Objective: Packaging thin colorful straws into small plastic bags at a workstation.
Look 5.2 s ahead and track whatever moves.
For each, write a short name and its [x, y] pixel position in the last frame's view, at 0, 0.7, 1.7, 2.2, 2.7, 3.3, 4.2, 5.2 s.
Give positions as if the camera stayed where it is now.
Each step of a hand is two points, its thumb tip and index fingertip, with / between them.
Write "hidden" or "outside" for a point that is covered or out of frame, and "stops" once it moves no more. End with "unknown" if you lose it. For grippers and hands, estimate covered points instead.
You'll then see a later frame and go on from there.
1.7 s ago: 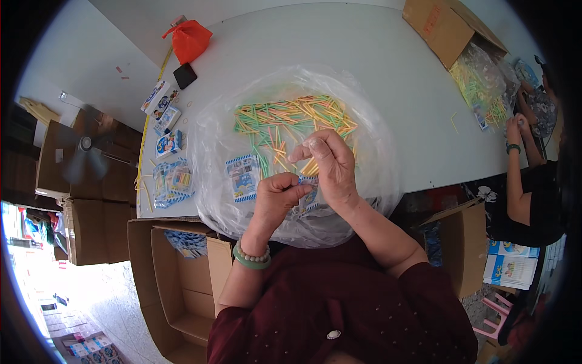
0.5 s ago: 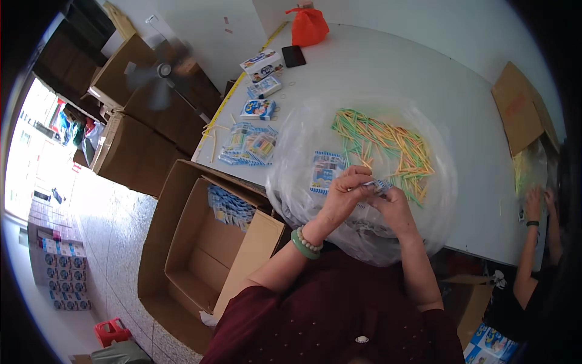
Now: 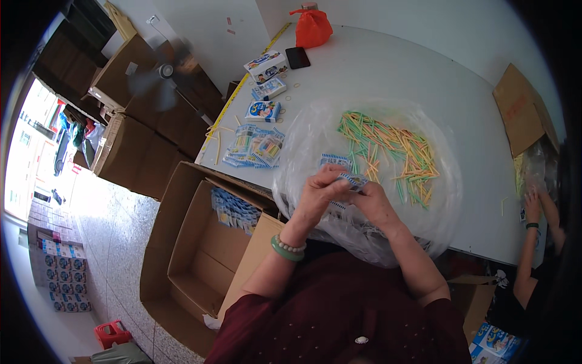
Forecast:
small blue-edged plastic bag: [353, 182] [270, 136] [255, 143] stops
small blue-edged plastic bag: [335, 163] [335, 163] [335, 163] [335, 163] [335, 163] [335, 163] [334, 173] [381, 188]
bunch of thin colorful straws: hidden hidden [401, 137] [396, 159] [390, 182] [377, 188] [380, 185] [389, 188]
left hand: [346, 186]/[349, 181] [276, 136]/[274, 129] [369, 177]/[369, 169] [395, 175]/[394, 165] [340, 174]/[326, 160] [330, 179]/[312, 170] [324, 171]/[309, 173] [367, 189]/[368, 190]
right hand: [344, 195]/[342, 190] [390, 162]/[389, 157] [400, 144]/[401, 139] [378, 178]/[379, 175] [380, 178]/[385, 174] [379, 181]/[383, 159] [380, 183]/[383, 181] [382, 191]/[384, 193]

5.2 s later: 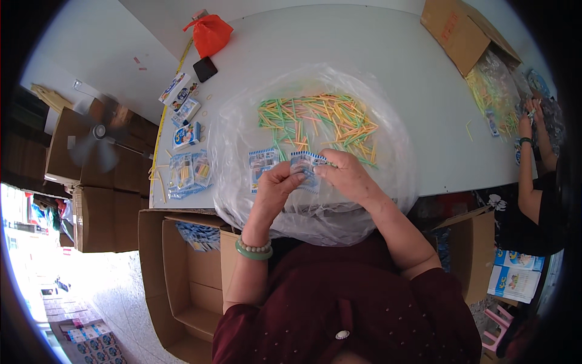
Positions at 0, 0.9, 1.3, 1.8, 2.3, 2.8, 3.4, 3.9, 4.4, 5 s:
small blue-edged plastic bag: [307, 170] [311, 184] [311, 185] [314, 187] [312, 187] [327, 193] [333, 196] [332, 199] [328, 178] [323, 166]
bunch of thin colorful straws: [324, 164] [328, 167] [334, 165] [338, 171] [333, 168] [326, 167] [341, 167] [338, 174] [333, 170] hidden
left hand: [302, 173]/[304, 173] [309, 176]/[306, 179] [309, 178]/[308, 176] [309, 181]/[306, 184] [309, 183]/[303, 186] [324, 184]/[316, 188] [335, 190]/[326, 192] [332, 191]/[328, 191] [324, 176]/[325, 171] [318, 170]/[319, 158]
right hand: [317, 170]/[321, 171] [320, 175]/[320, 170] [319, 173]/[319, 171] [325, 177]/[324, 172] [332, 162]/[330, 163] [327, 143]/[322, 147] [353, 137]/[340, 144] [343, 153]/[339, 158] [340, 154]/[330, 155] [333, 170]/[331, 162]

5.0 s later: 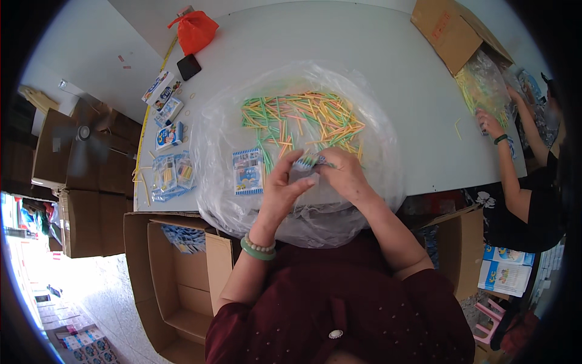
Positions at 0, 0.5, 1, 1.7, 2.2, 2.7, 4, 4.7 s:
small blue-edged plastic bag: [306, 167] [313, 173] [241, 188] [179, 180] [178, 169] stops
bunch of thin green straws: hidden hidden hidden hidden hidden hidden [269, 101] [310, 145]
left hand: [301, 171]/[302, 160] [309, 172]/[308, 167] [239, 173]/[239, 170] [178, 165]/[165, 163] [176, 190]/[166, 190] [194, 178]/[183, 166] [247, 96]/[233, 76] [305, 136]/[301, 121]
right hand: [317, 171]/[315, 162] [309, 185]/[304, 174] [265, 193]/[264, 189] [280, 194]/[277, 195] unknown

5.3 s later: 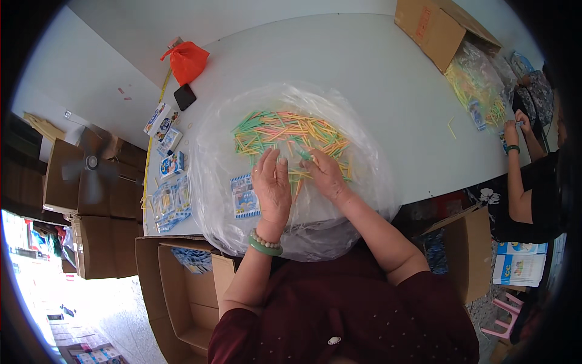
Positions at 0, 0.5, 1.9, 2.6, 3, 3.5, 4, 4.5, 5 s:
small blue-edged plastic bag: [244, 196] [244, 196] [278, 195] [288, 198] [297, 206] [295, 199] [290, 194] [288, 190] [200, 205]
bunch of thin green straws: [307, 157] [310, 169] [299, 184] [313, 174] [296, 183] [294, 186] hidden hidden hidden
left hand: [286, 161]/[280, 150] [287, 178]/[276, 165] [279, 187]/[279, 196] [282, 198]/[281, 200] [293, 198]/[290, 202] [292, 195]/[292, 194] [284, 192]/[293, 184] [283, 195]/[285, 188] [200, 198]/[198, 194]
right hand: [305, 166]/[306, 161] [301, 174]/[301, 166] [291, 188]/[289, 186] [313, 144]/[308, 151] [305, 164]/[299, 168] [297, 172]/[292, 175] [298, 194]/[290, 177] [296, 194]/[293, 192] [261, 216]/[259, 213]

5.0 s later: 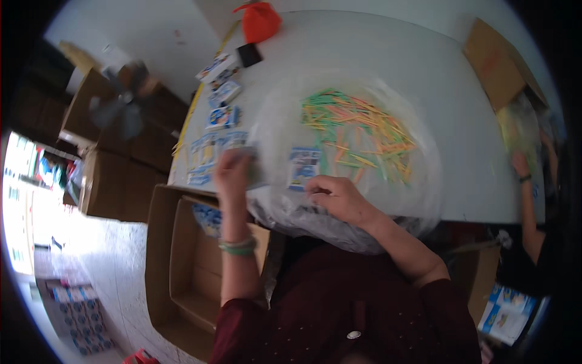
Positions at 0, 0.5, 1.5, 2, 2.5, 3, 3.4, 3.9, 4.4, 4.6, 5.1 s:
small blue-edged plastic bag: [247, 166] [230, 151] stops
small blue-edged plastic bag: [304, 167] [304, 167] [304, 167] [304, 167] [304, 167] [304, 167] [301, 163] [296, 165] [299, 166] [292, 164] [290, 164]
bunch of thin pink and yellow straws: hidden hidden [370, 122] [366, 136] [363, 151] [357, 154] [353, 155] [353, 155] [340, 154] [341, 163] [344, 163]
left hand: [249, 158]/[248, 154] [324, 168]/[327, 160] [351, 148]/[347, 133] [364, 151]/[364, 136] [301, 168]/[280, 165] [294, 165]/[280, 168] [298, 164]/[280, 164] [277, 160]/[272, 168] [287, 153]/[277, 157] [289, 163]/[269, 162] [269, 155]/[264, 152]
right hand: [315, 194]/[313, 190] [368, 134]/[366, 127] [371, 125]/[374, 121] [357, 153]/[358, 148] [361, 150]/[363, 142] [358, 155]/[358, 151] [354, 157]/[356, 152] [354, 158]/[355, 152] [339, 161]/[334, 149] [338, 167]/[332, 157] [342, 170]/[334, 162]

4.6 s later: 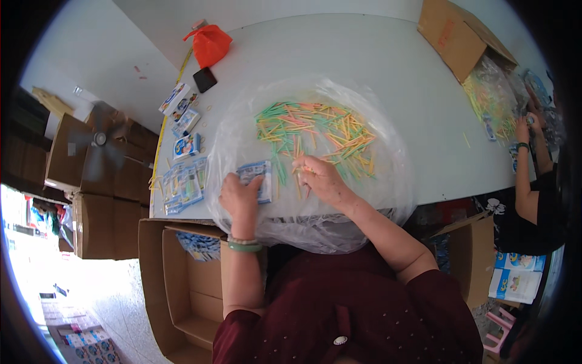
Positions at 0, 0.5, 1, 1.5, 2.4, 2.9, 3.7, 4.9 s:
small blue-edged plastic bag: [256, 180] [251, 180] [301, 185] [306, 187] [312, 195] [311, 190] [304, 201] [310, 201]
bunch of thin pink and yellow straws: [304, 169] [307, 169] [315, 174] [321, 174] [325, 167] [321, 168] [324, 174] [317, 170]
left hand: [257, 178]/[238, 180] [236, 175]/[230, 173] [295, 181]/[295, 183] [300, 186]/[300, 185] [309, 187]/[308, 188] [300, 182]/[305, 175] [305, 192]/[305, 190] [307, 199]/[304, 198]
right hand: [302, 174]/[294, 165] [306, 177]/[298, 170] [311, 180]/[306, 174] [315, 178]/[313, 178] [332, 150]/[330, 153] [330, 151]/[328, 154] stops

